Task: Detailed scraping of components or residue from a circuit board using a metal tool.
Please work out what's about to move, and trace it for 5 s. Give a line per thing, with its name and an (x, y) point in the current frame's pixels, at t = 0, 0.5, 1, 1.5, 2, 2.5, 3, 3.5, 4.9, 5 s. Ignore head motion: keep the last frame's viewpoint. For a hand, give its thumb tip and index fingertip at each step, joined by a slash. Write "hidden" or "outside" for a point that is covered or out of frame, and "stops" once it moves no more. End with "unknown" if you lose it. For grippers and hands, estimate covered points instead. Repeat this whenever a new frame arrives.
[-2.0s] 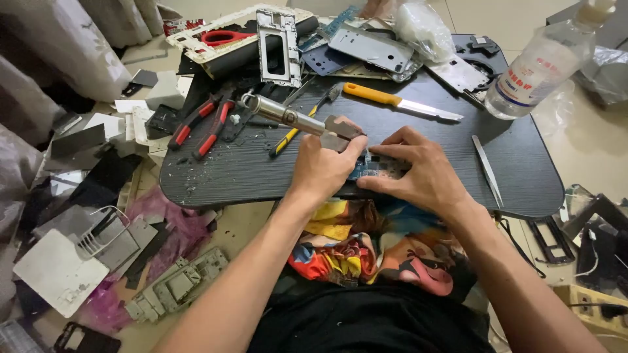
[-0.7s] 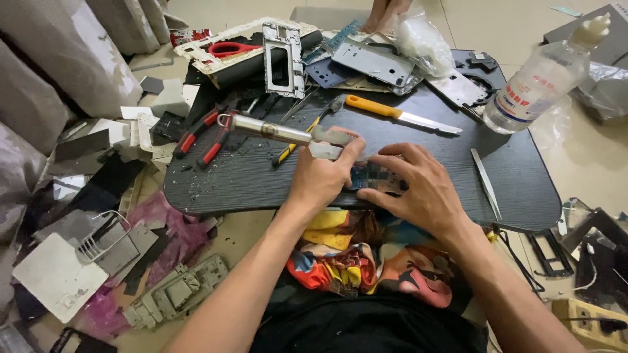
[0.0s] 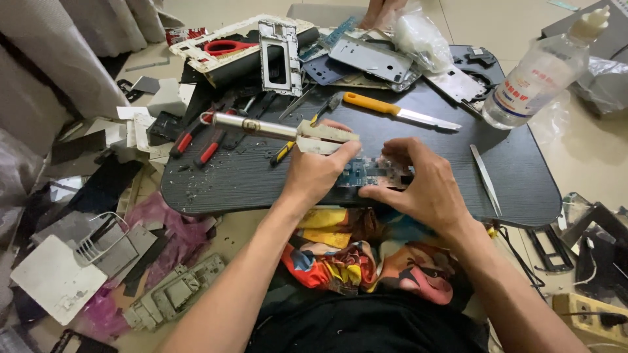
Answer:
metal scraper with steel handle: (286, 132) (302, 127) (309, 128) (311, 128) (311, 128) (312, 127) (313, 131) (312, 134) (322, 144) (321, 146)
left hand: (360, 144)/(353, 134) (356, 151)/(358, 145) (358, 152)/(360, 146) (357, 151)/(361, 145) (359, 151)/(363, 144) (358, 150)/(364, 147) (360, 151)/(364, 147) (360, 150)/(364, 149) stops
right hand: (362, 191)/(384, 142) (362, 198)/(384, 138) (365, 197)/(384, 153) (366, 199)/(387, 164) (363, 199)/(387, 168) (363, 194)/(387, 167) (362, 195)/(387, 170) stops

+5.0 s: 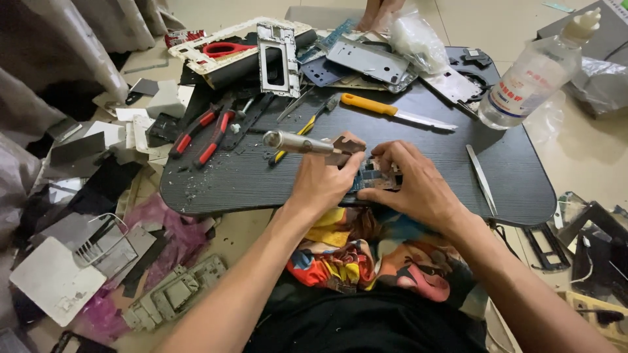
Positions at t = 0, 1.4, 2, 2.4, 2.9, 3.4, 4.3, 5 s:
metal scraper with steel handle: (318, 147) (291, 135) (305, 138) (321, 145) (316, 144) (316, 140) (327, 147) (306, 123)
small blue circuit board: (373, 176) (381, 155) (378, 159) (377, 161) (375, 160) (371, 158) (374, 161) (372, 156)
left hand: (360, 156)/(361, 153) (357, 141)/(351, 130) (362, 155)/(361, 142) (369, 158)/(373, 144) (369, 161)/(364, 152) (367, 158)/(367, 152) (375, 157)/(364, 162) (376, 137)/(366, 126)
right hand: (360, 196)/(388, 173) (374, 162)/(397, 139) (366, 180)/(396, 150) (363, 181)/(389, 149) (367, 181)/(385, 149) (371, 175)/(379, 145) (370, 174)/(371, 144) (371, 149)/(372, 145)

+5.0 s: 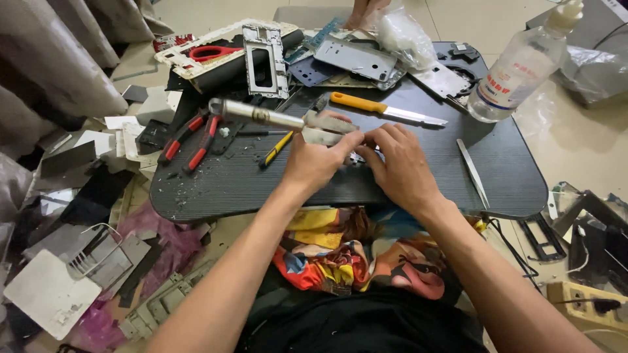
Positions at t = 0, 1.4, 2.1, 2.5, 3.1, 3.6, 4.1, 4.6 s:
metal scraper with steel handle: (292, 124) (287, 123) (283, 114) (287, 112) (287, 116) (284, 117) stops
small blue circuit board: (360, 154) (356, 145) (353, 144) stops
left hand: (363, 135)/(353, 125) (347, 139)/(343, 124) (338, 124)/(338, 130) (337, 127)/(340, 134) (344, 132)/(340, 131) (343, 129)/(339, 131) (343, 130)/(337, 131) (339, 130)/(327, 133)
right hand: (359, 147)/(360, 143) (360, 151)/(357, 147) (355, 150)/(350, 151) (357, 163)/(344, 143) (359, 155)/(349, 145) (363, 153)/(355, 149) (367, 150)/(355, 150) (364, 151)/(364, 137)

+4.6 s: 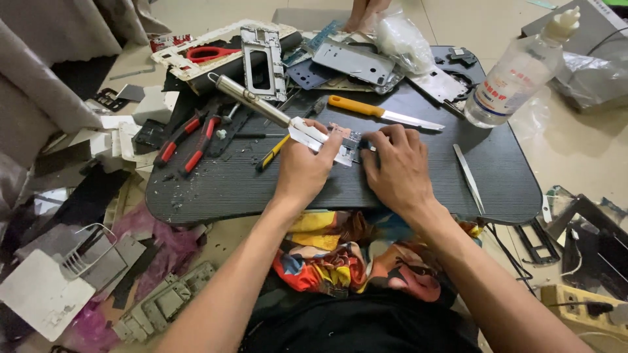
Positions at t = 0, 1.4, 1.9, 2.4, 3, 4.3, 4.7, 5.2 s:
metal scraper with steel handle: (285, 121) (312, 113) (310, 121) (309, 121) (311, 126) (303, 127) (303, 130) (299, 131)
left hand: (342, 131)/(329, 134) (348, 131)/(343, 144) (346, 132)/(345, 153) (346, 130)/(344, 153) (350, 133)/(348, 149) (353, 139)/(343, 135) (356, 144)/(345, 136) (348, 142)/(343, 136)
right hand: (366, 153)/(366, 139) (359, 157)/(348, 134) (359, 155)/(348, 134) (359, 157)/(347, 135) (359, 155)/(347, 136) (356, 153)/(352, 130) stops

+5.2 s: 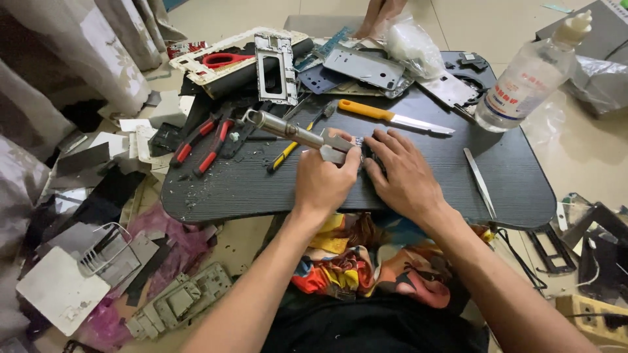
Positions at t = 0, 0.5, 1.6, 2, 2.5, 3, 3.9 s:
metal scraper with steel handle: (309, 138) (313, 134) (313, 135) (316, 132) (317, 134) (321, 133) (317, 130)

